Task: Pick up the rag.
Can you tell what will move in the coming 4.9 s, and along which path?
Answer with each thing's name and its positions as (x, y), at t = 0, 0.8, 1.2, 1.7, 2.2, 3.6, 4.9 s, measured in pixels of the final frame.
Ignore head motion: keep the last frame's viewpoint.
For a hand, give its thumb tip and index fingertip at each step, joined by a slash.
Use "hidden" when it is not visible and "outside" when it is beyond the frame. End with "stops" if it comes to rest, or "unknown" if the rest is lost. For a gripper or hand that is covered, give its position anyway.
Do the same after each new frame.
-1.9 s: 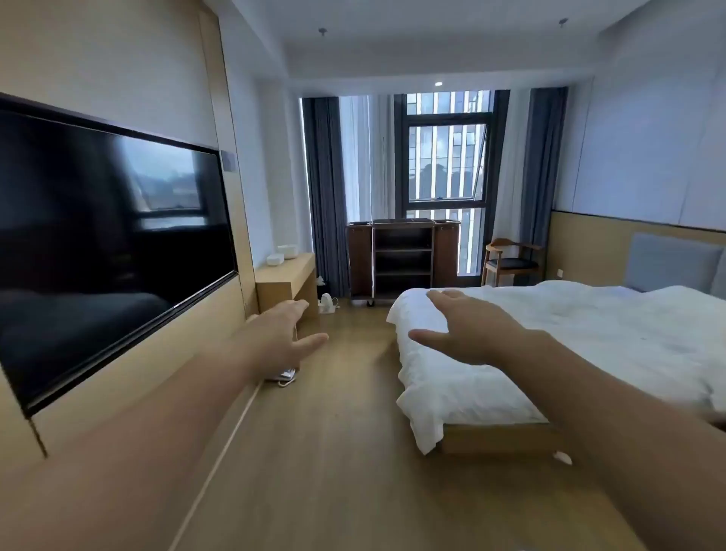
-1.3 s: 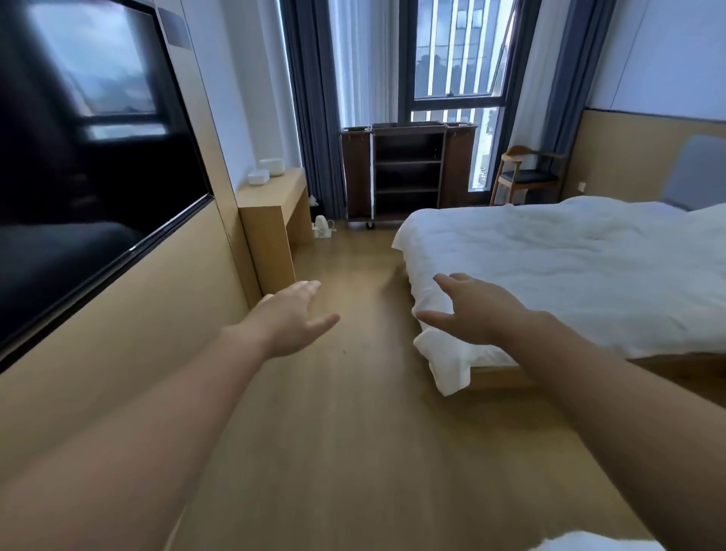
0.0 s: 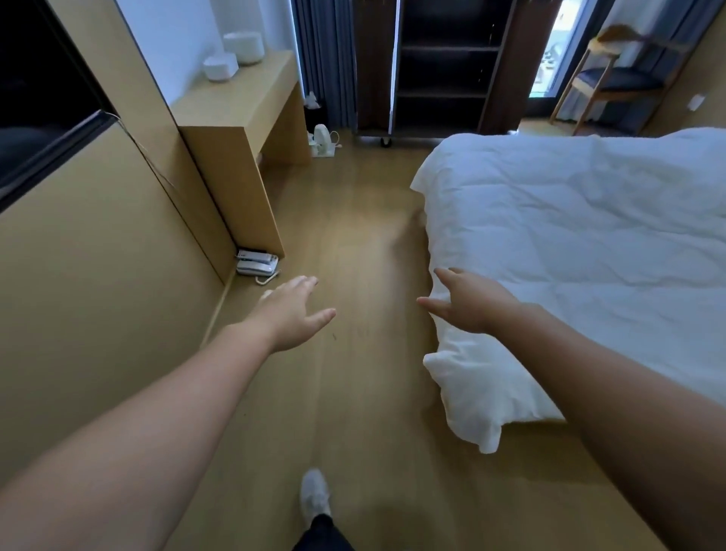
left hand: (334, 309)/(315, 275) (308, 155)/(301, 143) (347, 122)/(339, 115) (360, 88)/(352, 85) (354, 59)/(348, 56) outside outside
right hand: (418, 297)/(437, 269) (376, 153)/(394, 148) (397, 118)/(410, 116) (404, 83)/(414, 80) (391, 57)/(400, 56) outside outside

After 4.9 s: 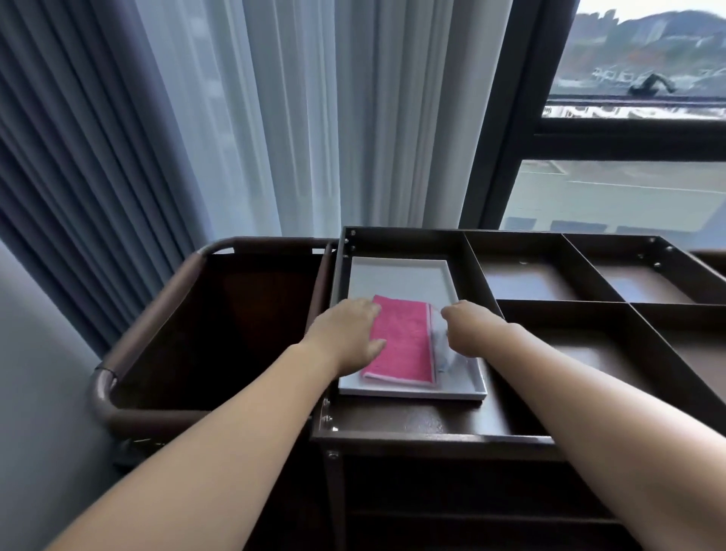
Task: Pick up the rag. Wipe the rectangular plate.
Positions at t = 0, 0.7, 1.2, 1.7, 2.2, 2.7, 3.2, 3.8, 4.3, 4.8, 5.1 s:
pink rag: (402, 340) (410, 319) (303, 254) outside hidden hidden hidden hidden hidden hidden hidden
left hand: (386, 339)/(381, 304) (380, 311)/(387, 312) (267, 226)/(274, 214) outside unknown
right hand: (458, 327)/(452, 328) (431, 341)/(410, 325) (313, 221)/(287, 218) outside unknown

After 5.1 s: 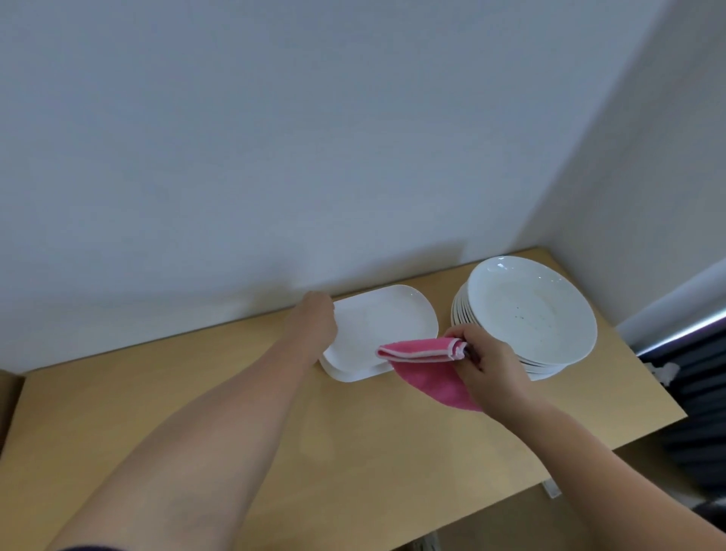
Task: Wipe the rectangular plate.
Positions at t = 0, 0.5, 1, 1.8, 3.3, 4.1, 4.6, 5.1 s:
pink rag: (431, 368) (429, 361) (457, 289) (432, 268) (472, 238) (451, 237) (371, 238) (374, 277)
white rectangular plate: (379, 326) (376, 324) (372, 293) (418, 247) (382, 237) (393, 266) (410, 259) (389, 245)
left hand: (318, 316)/(325, 307) (321, 306)/(320, 313) (325, 314)/(338, 292) (369, 321)/(385, 266) (312, 244)/(327, 224) (289, 246)/(350, 246) (293, 242)/(363, 221) (256, 243)/(353, 244)
right hand: (453, 352)/(437, 347) (452, 349)/(437, 344) (487, 273)/(462, 260) (412, 285)/(484, 234) (481, 239)/(477, 241) (478, 252)/(522, 185) (324, 279)/(333, 197) (365, 326)/(324, 271)

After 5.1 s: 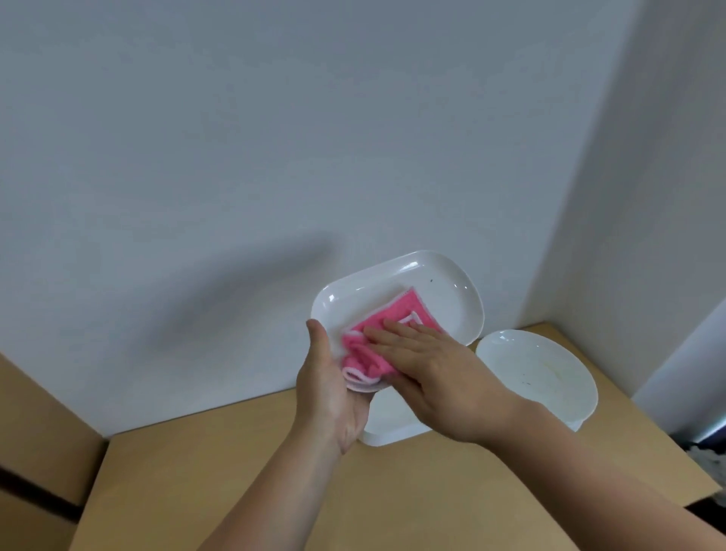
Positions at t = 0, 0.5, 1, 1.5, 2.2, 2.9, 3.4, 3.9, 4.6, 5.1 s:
pink rag: (386, 336) (441, 281) (397, 334) (426, 298) (460, 291) (476, 253) (424, 322) (367, 397) (326, 416) (298, 436)
white rectangular plate: (397, 318) (380, 311) (354, 310) (353, 314) (350, 316) (363, 316) (406, 347) (336, 337) (227, 473) (213, 507)
left hand: (313, 318)/(373, 317) (311, 315)/(330, 307) (290, 317)/(305, 302) (292, 315)/(303, 303) (280, 316)/(296, 310) (298, 316)/(307, 306) (331, 332)/(345, 331) (257, 348)/(267, 338) (153, 525)/(165, 513) outside
right hand: (381, 368)/(355, 333) (454, 294)/(443, 280) (426, 361)/(399, 355) (441, 313)/(417, 299) (461, 301)/(460, 279) (476, 241)/(479, 246) unknown

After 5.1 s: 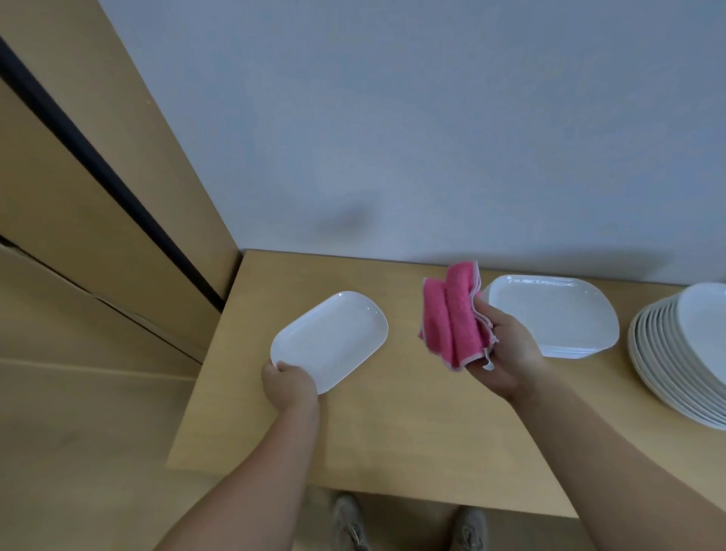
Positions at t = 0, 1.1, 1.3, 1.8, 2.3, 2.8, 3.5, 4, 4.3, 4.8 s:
pink rag: (454, 317) (512, 372) (592, 386) (648, 404) (686, 380) outside (635, 281) (664, 252) (658, 234) (590, 296)
white rectangular plate: (552, 312) (552, 312) (552, 312) (552, 312) (559, 317) (602, 285) (670, 274) (645, 287) (661, 293) (633, 268)
left hand: (277, 367)/(277, 362) (494, 348)/(490, 340) (518, 342)/(520, 342) (489, 311)/(487, 316) (508, 329)/(521, 312) (534, 338)/(558, 287) (611, 305)/(671, 281) (572, 267)/(602, 282) (587, 265)/(615, 282) (541, 249)/(615, 270)
right hand: (467, 293)/(437, 296) (533, 372)/(516, 355) (605, 388)/(598, 374) (663, 413)/(661, 396) (705, 385)/(688, 362) outside (653, 304)/(591, 264) (673, 286)/(664, 237) (658, 261)/(656, 220) (595, 325)/(571, 284)

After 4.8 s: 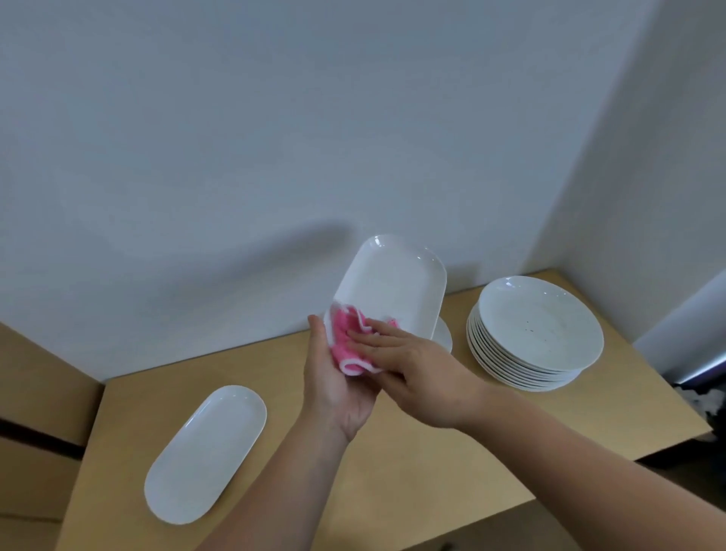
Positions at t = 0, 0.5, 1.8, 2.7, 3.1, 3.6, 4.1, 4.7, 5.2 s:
pink rag: (354, 339) (405, 286) (442, 289) (266, 311) (259, 256) (258, 323) (312, 367) (302, 405) (320, 407)
white rectangular plate: (389, 302) (402, 308) (370, 291) (298, 307) (311, 337) (250, 320) (192, 351) (195, 457) (203, 451)
left hand: (316, 311)/(380, 307) (331, 310)/(375, 312) (337, 320)/(335, 303) (240, 290)/(295, 273) (240, 302)/(283, 282) (195, 295)/(242, 289) (198, 344)/(217, 356) (239, 444)/(216, 418) (269, 424)/(225, 408)
right hand: (363, 361)/(339, 333) (421, 314)/(404, 276) (449, 275)/(429, 290) (278, 341)/(249, 288) (270, 270)/(245, 253) (265, 352)/(237, 311) (334, 366)/(289, 356) (327, 409)/(283, 393) (346, 412)/(303, 393)

